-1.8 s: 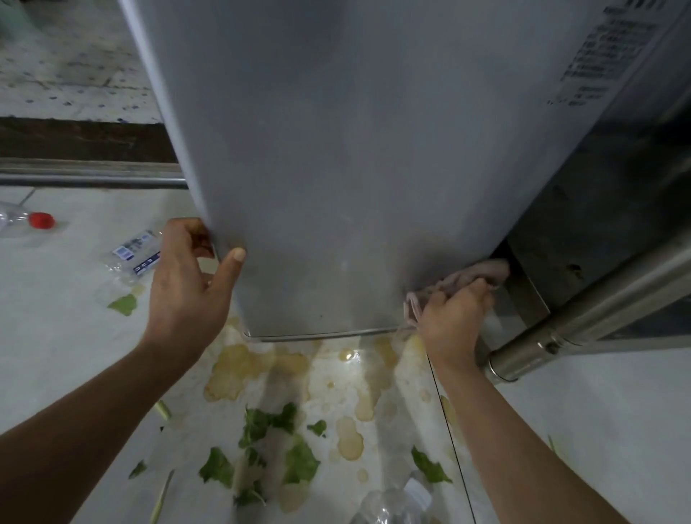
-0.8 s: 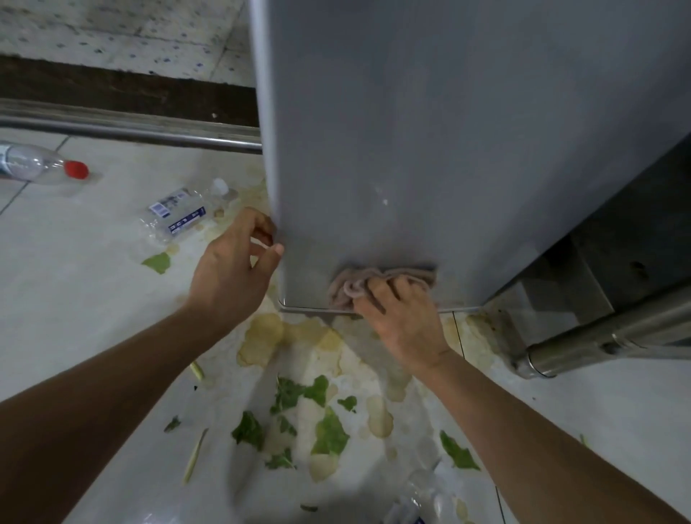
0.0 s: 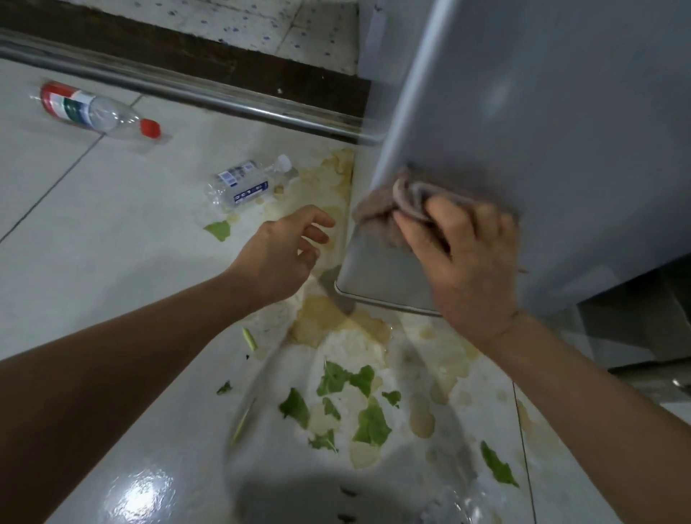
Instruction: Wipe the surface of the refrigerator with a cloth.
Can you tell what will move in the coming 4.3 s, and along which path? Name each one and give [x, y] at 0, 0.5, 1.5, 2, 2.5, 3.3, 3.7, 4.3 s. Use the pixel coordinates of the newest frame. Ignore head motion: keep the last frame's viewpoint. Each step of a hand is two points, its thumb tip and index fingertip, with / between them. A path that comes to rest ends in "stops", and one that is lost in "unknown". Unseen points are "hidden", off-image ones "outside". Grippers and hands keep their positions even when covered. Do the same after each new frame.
pinkish-brown cloth: [405, 205] [360, 263] [446, 289] [472, 311] [514, 318] [511, 330] [462, 327] [349, 310]
left hand: [313, 248]/[332, 224] [268, 257]/[289, 237] [360, 256]/[350, 245] [356, 255]/[349, 245] [352, 254]/[346, 244] [354, 255]/[345, 244] [354, 256]/[347, 242] [293, 274]/[305, 251]
right hand: [417, 215]/[404, 197] [348, 284]/[332, 263] [455, 302]/[431, 294] [490, 336]/[462, 310] [517, 345]/[514, 321] [523, 328]/[540, 323] [477, 333]/[486, 314] [378, 310]/[366, 300]

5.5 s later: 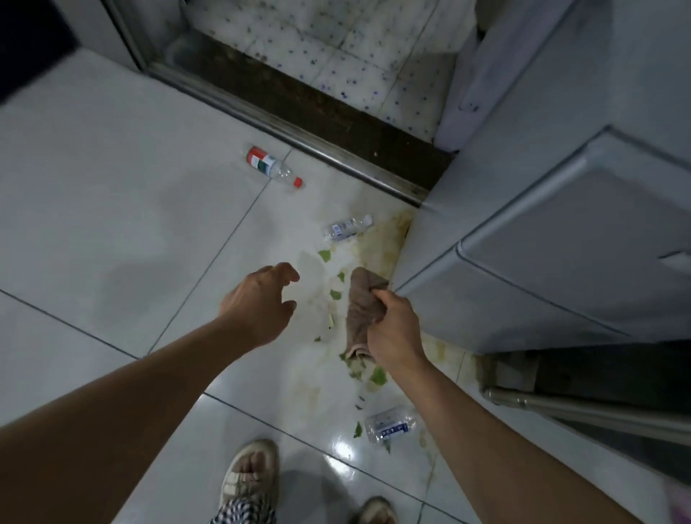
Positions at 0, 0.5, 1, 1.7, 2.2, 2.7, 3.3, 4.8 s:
pinkish-brown cloth: [364, 311] [396, 147] outside [689, 8] [688, 93] [655, 128] [637, 109] [545, 101]
left hand: [292, 297]/[296, 273] [236, 101]/[250, 74] outside outside [578, 7]/[623, 5] [568, 73]/[609, 49] [584, 54]/[622, 37] [581, 3]/outside
right hand: [374, 317]/[364, 292] [428, 136]/[410, 115] outside outside [640, 101]/outside [596, 151]/[648, 123] [599, 133]/[631, 114] [511, 123]/[531, 111]

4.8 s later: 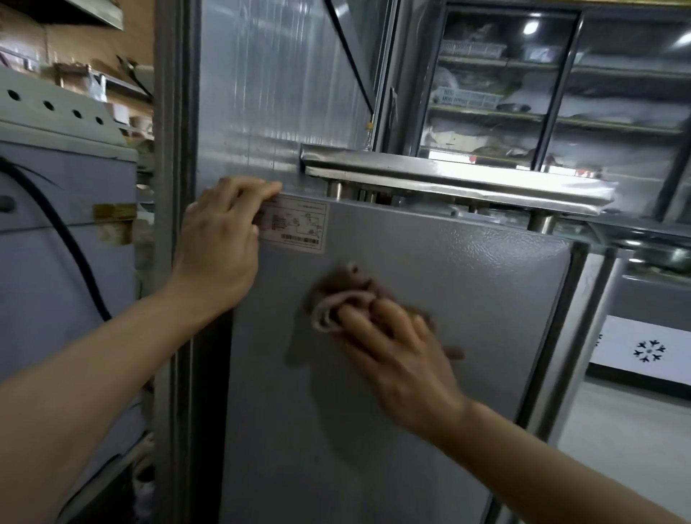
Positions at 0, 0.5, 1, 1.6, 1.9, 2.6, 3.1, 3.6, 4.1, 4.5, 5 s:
pinkish-brown cloth: [351, 303] [314, 296] [282, 269] [242, 239] [242, 392] [325, 401] [381, 424] [494, 371] [518, 356] [430, 466] [340, 492]
left hand: [248, 227]/[268, 184] [241, 231]/[270, 176] [213, 309]/[229, 257] [174, 357]/[187, 309] [162, 379]/[175, 333] [260, 384]/[236, 354] [260, 391]/[235, 357] [262, 398]/[233, 361] [257, 431]/[229, 400] [258, 431]/[229, 399] [247, 451]/[232, 422]
right hand: [360, 348]/[340, 323] [329, 344]/[309, 314] [296, 328]/[272, 293] [241, 290]/[230, 263] [283, 464]/[251, 429] [362, 435]/[345, 417] [421, 470]/[388, 445] [502, 435]/[479, 390] [513, 411]/[506, 361] [469, 503]/[431, 466] outside/[354, 493]

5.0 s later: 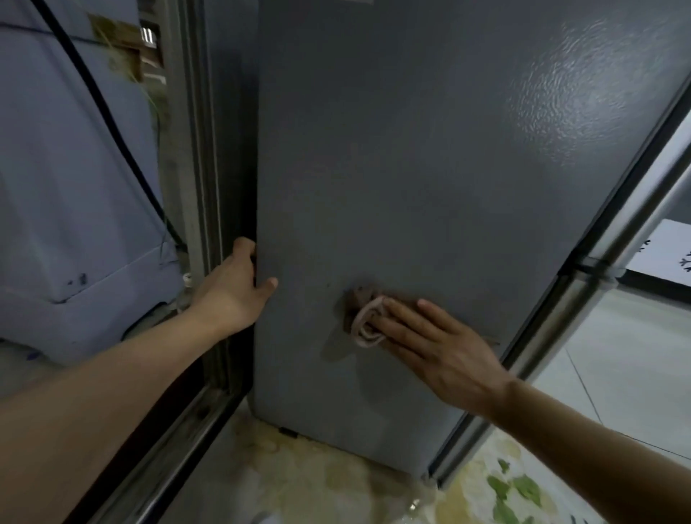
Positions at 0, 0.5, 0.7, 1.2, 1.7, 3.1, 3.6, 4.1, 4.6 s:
pinkish-brown cloth: [370, 314] [316, 323] [320, 188] [274, 174] [248, 344] [401, 341] [447, 373] [421, 425] [397, 423]
left hand: [279, 274]/[263, 250] [262, 301]/[261, 252] [255, 311]/[262, 270] [237, 324]/[243, 288] [198, 345]/[212, 315] [276, 361]/[260, 311] [277, 364]/[257, 313] [280, 387]/[260, 333] [276, 404]/[256, 352]
right hand: [408, 339]/[383, 318] [354, 351]/[336, 332] [344, 231]/[326, 206] [294, 222]/[278, 193] [271, 381]/[243, 360] [445, 368]/[409, 346] [486, 406]/[452, 375] [477, 469]/[434, 439] [443, 442]/[400, 429]

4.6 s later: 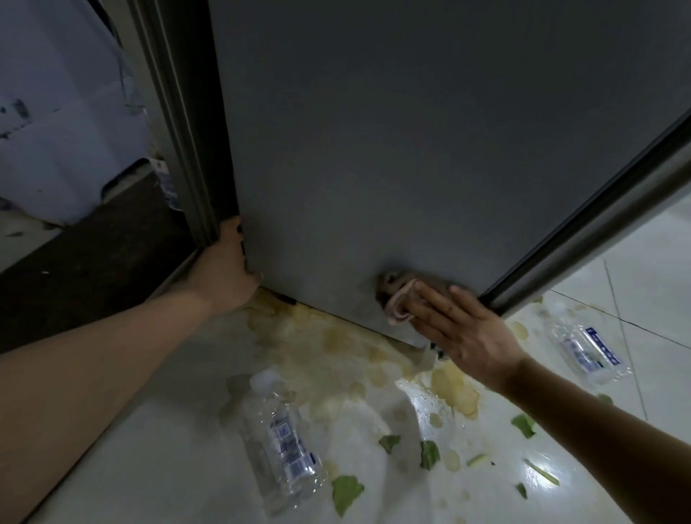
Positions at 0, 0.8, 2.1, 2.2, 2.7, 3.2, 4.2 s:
pinkish-brown cloth: [404, 296] [320, 290] [225, 188] [226, 202] [242, 284] [284, 295] [306, 304]
left hand: [268, 268]/[244, 211] [251, 275]/[246, 226] [204, 271]/[210, 243] [201, 277]/[210, 250] [199, 279]/[209, 255] [235, 275]/[245, 234] [256, 286]/[251, 241]
right hand: [454, 318]/[408, 302] [355, 310]/[324, 294] [252, 219]/[241, 198] [251, 238]/[239, 216] [272, 304]/[249, 288] [314, 314]/[294, 297] [343, 324]/[314, 313]

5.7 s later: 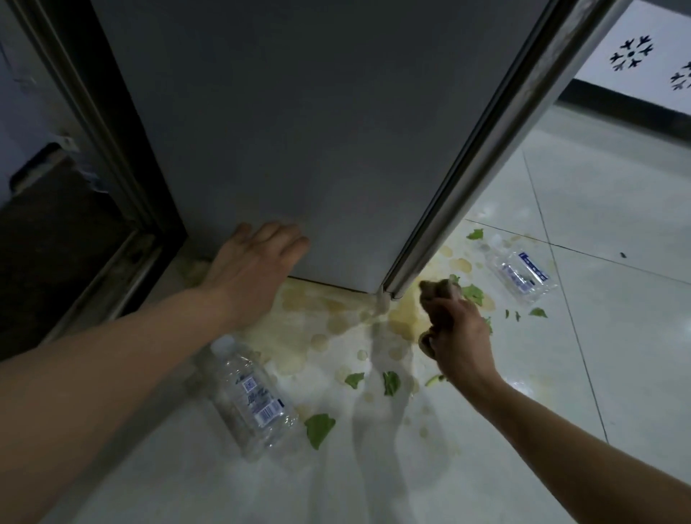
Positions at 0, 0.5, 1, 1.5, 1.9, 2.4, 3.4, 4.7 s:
pinkish-brown cloth: [437, 303] [393, 292] [397, 281] [462, 198] [543, 76] outside hidden hidden
left hand: [263, 280]/[304, 236] [304, 257]/[332, 237] [323, 240]/[348, 222] [362, 178]/[431, 119] [412, 32]/outside unknown
right hand: [440, 337]/[427, 303] [388, 306]/[411, 275] [394, 283]/[412, 275] [451, 199]/[482, 189] [535, 68]/[582, 58] outside unknown

